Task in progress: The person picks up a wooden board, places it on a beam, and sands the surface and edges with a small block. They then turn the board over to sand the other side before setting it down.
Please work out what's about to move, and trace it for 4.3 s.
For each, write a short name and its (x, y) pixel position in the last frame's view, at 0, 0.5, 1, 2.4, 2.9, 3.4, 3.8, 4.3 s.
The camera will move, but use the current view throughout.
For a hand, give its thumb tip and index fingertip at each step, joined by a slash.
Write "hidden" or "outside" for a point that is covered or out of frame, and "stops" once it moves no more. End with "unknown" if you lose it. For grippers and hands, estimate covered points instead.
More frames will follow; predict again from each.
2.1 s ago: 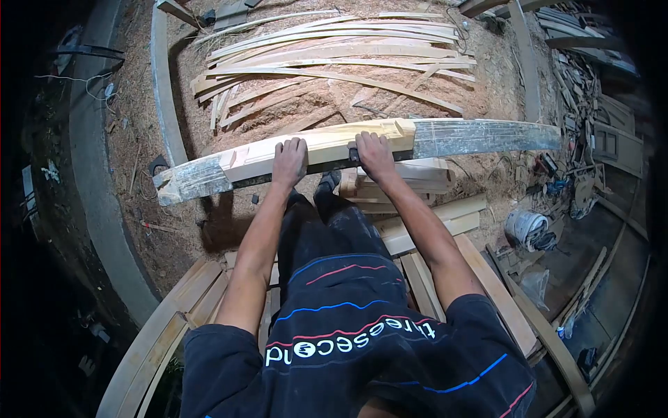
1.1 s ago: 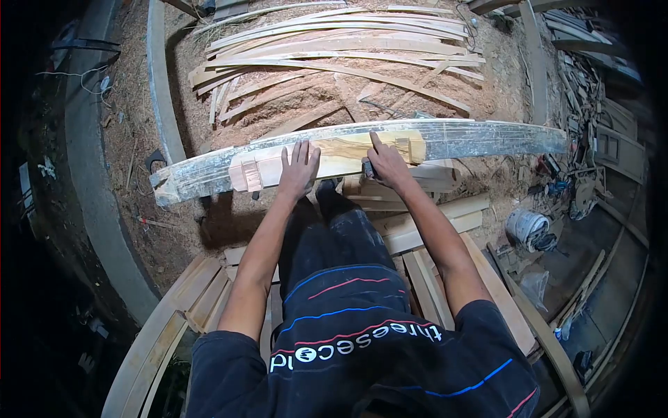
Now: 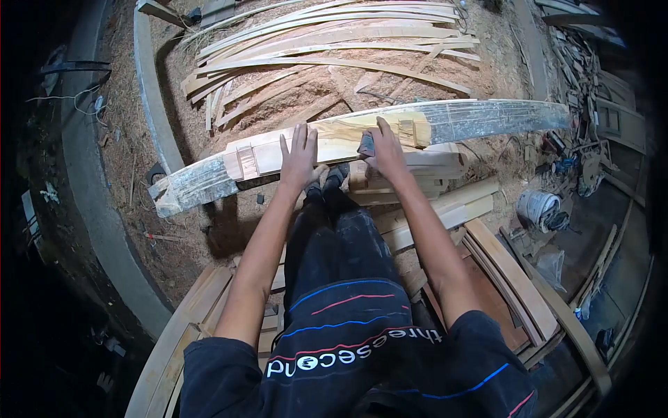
light wooden board: (329, 140) (329, 140) (329, 140) (335, 142) (340, 139) (343, 139) stops
small dark sanding block: (366, 144) (363, 142) (356, 140) (382, 140) (410, 139) (429, 127) (429, 124) (428, 132)
left hand: (321, 167)/(314, 130) (341, 169)/(317, 130) (340, 167)/(317, 127) (344, 164)/(331, 123) (369, 159)/(360, 120) unknown
right hand: (363, 154)/(369, 131) (353, 150)/(362, 131) (347, 149)/(353, 132) (375, 149)/(378, 131) (401, 148)/(408, 132) (421, 134)/(425, 119) (420, 133)/(425, 117) (419, 141)/(425, 125)

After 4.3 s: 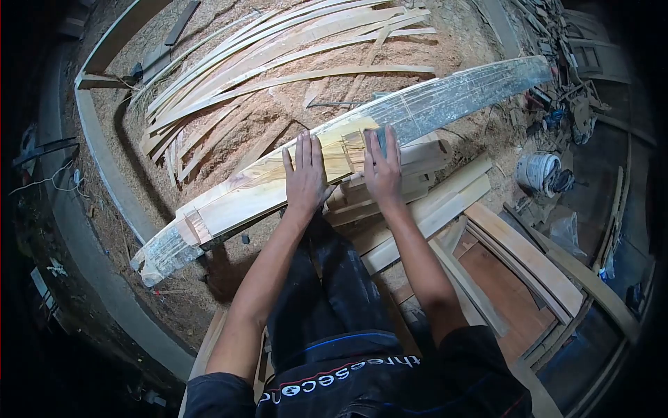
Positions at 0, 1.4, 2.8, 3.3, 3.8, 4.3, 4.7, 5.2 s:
light wooden board: (285, 178) (276, 180) (260, 189) (250, 195) (244, 196) stops
small dark sanding block: (378, 141) (319, 162) (270, 191) (255, 198) (227, 205) (214, 208) (188, 243) (183, 243)
left hand: (336, 185)/(312, 137) (293, 203)/(257, 162) (233, 234)/(199, 203) (224, 236)/(189, 210) (214, 240)/(179, 215) (210, 244)/(173, 219) (205, 245)/(172, 222) (194, 237)/(178, 220)
right hand: (370, 155)/(372, 134) (311, 178)/(303, 161) (264, 202)/(262, 183) (252, 205)/(248, 186) (224, 210)/(222, 194) (214, 216)/(209, 200) (194, 254)/(183, 239) (187, 256)/(176, 242)

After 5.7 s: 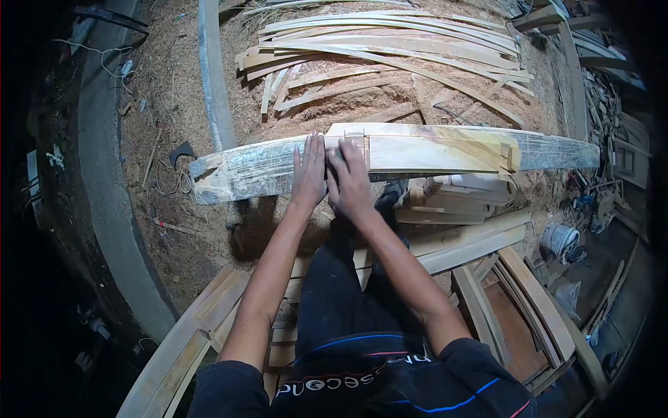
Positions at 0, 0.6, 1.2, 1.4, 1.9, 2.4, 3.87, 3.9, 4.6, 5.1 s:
light wooden board: (426, 148) (424, 151) (429, 148) (428, 148) (439, 146) (437, 146) (445, 149) (445, 149) (448, 145) (455, 145)
small dark sanding block: (335, 159) (354, 131) (345, 122) (332, 124) (370, 123) (410, 123) (476, 129) (479, 130) (469, 128) (490, 133)
left hand: (327, 169)/(319, 137) (350, 169)/(316, 136) (350, 157)/(312, 134) (351, 157)/(312, 136) (367, 150)/(332, 129) (386, 148)/(356, 124) (430, 132)/(417, 119) (430, 132)/(416, 120) (435, 167)/(411, 125) (460, 162)/(441, 119)
right hand: (330, 171)/(332, 150) (363, 142)/(348, 116) (364, 132)/(346, 118) (350, 132)/(331, 122) (386, 135)/(370, 122) (421, 135)/(411, 119) (479, 140)/(476, 115) (482, 141)/(479, 116) (468, 141)/(467, 113) (489, 141)/(485, 123)

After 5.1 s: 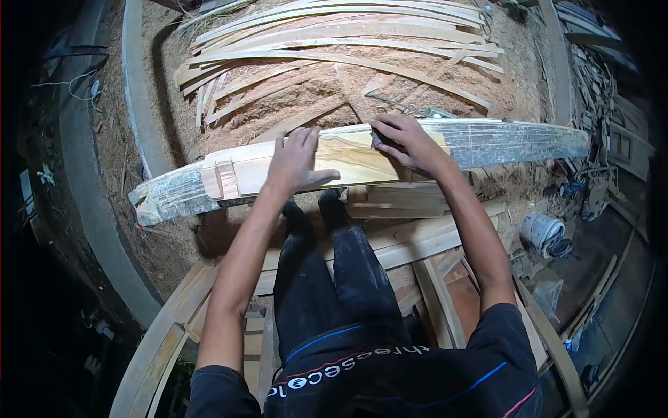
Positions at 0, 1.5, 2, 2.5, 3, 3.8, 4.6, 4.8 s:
light wooden board: (328, 159) (344, 157) (329, 159) (321, 168) (312, 169) (309, 175) (292, 181) (289, 182)
small dark sanding block: (378, 137) (404, 124) (358, 144) (361, 152) (351, 170) (346, 176) (315, 179) (237, 194)
left hand: (339, 177)/(315, 128) (373, 175)/(349, 120) (306, 196)/(300, 134) (306, 198)/(293, 149) (286, 173)/(284, 161) (283, 211)/(252, 169) (221, 221)/(198, 185) (217, 221)/(195, 186)
right hand: (378, 148)/(369, 125) (403, 127)/(405, 103) (360, 175)/(357, 122) (370, 172)/(356, 129) (358, 172)/(346, 147) (339, 198)/(342, 166) (303, 191)/(320, 172) (231, 208)/(236, 189)

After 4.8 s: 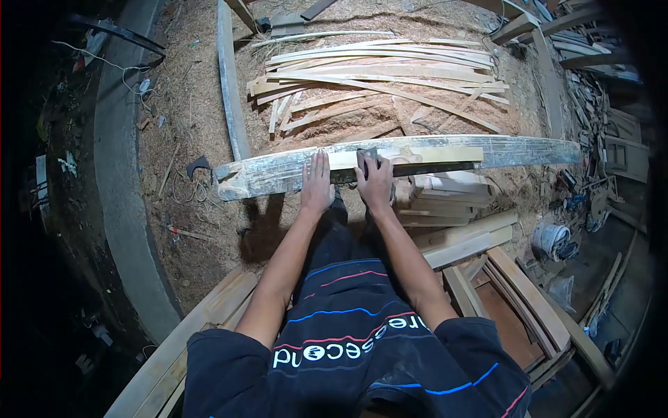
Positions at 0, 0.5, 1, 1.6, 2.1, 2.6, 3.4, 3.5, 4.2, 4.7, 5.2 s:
light wooden board: (399, 157) (396, 157) (395, 157) (392, 157) (395, 157) (400, 156) (408, 157) (408, 156) (414, 155) stops
small dark sanding block: (366, 159) (337, 161) (330, 158) (350, 156) (367, 159) (379, 156) (413, 151) (414, 152) (462, 150) (475, 152) (481, 151)
left hand: (331, 187)/(324, 154) (323, 189)/(313, 156) (315, 186)/(312, 156) (316, 190)/(312, 159) (319, 190)/(317, 158) (328, 186)/(327, 156) (378, 178)/(374, 148) (385, 181)/(380, 150) (412, 179)/(406, 148) (422, 178)/(418, 146) (433, 176)/(430, 145)
right hand: (358, 170)/(367, 155) (330, 173)/(338, 157) (321, 171)/(330, 153) (343, 166)/(353, 151) (360, 170)/(369, 155) (373, 168)/(380, 151) (407, 165)/(415, 149) (412, 165)/(418, 149) (455, 159)/(462, 147) (467, 160)/(475, 150) (473, 158)/(481, 147)

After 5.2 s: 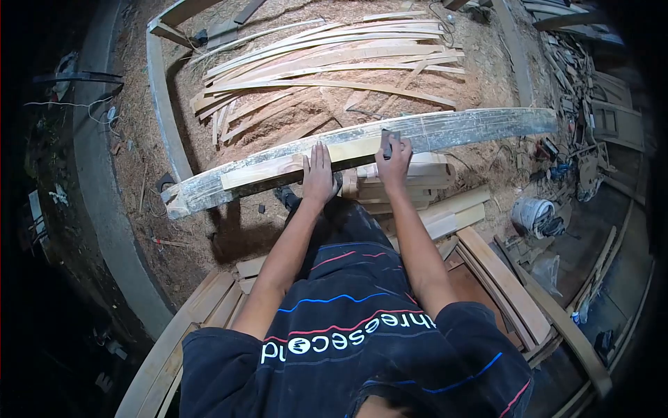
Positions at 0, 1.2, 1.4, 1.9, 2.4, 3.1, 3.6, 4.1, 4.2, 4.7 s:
small dark sanding block: (389, 141) (366, 143) (335, 150) (335, 151) (340, 168) (341, 178) (338, 165) (338, 164) (338, 163) (333, 161)
left hand: (334, 177)/(323, 146) (314, 172)/(309, 144) (304, 169)/(301, 152) (285, 167)/(282, 157) (293, 179)/(287, 157) (292, 189)/(291, 155) (286, 179)/(287, 146) (287, 180)/(288, 151) (289, 180)/(288, 150) (280, 196)/(260, 168)
right hand: (379, 151)/(388, 136) (363, 154)/(375, 123) (338, 167)/(341, 131) (342, 154)/(330, 140) (344, 167)/(336, 157) (345, 174)/(341, 167) (344, 171)/(335, 154) (344, 172)/(335, 153) (341, 172)/(334, 152) (328, 172)/(330, 159)

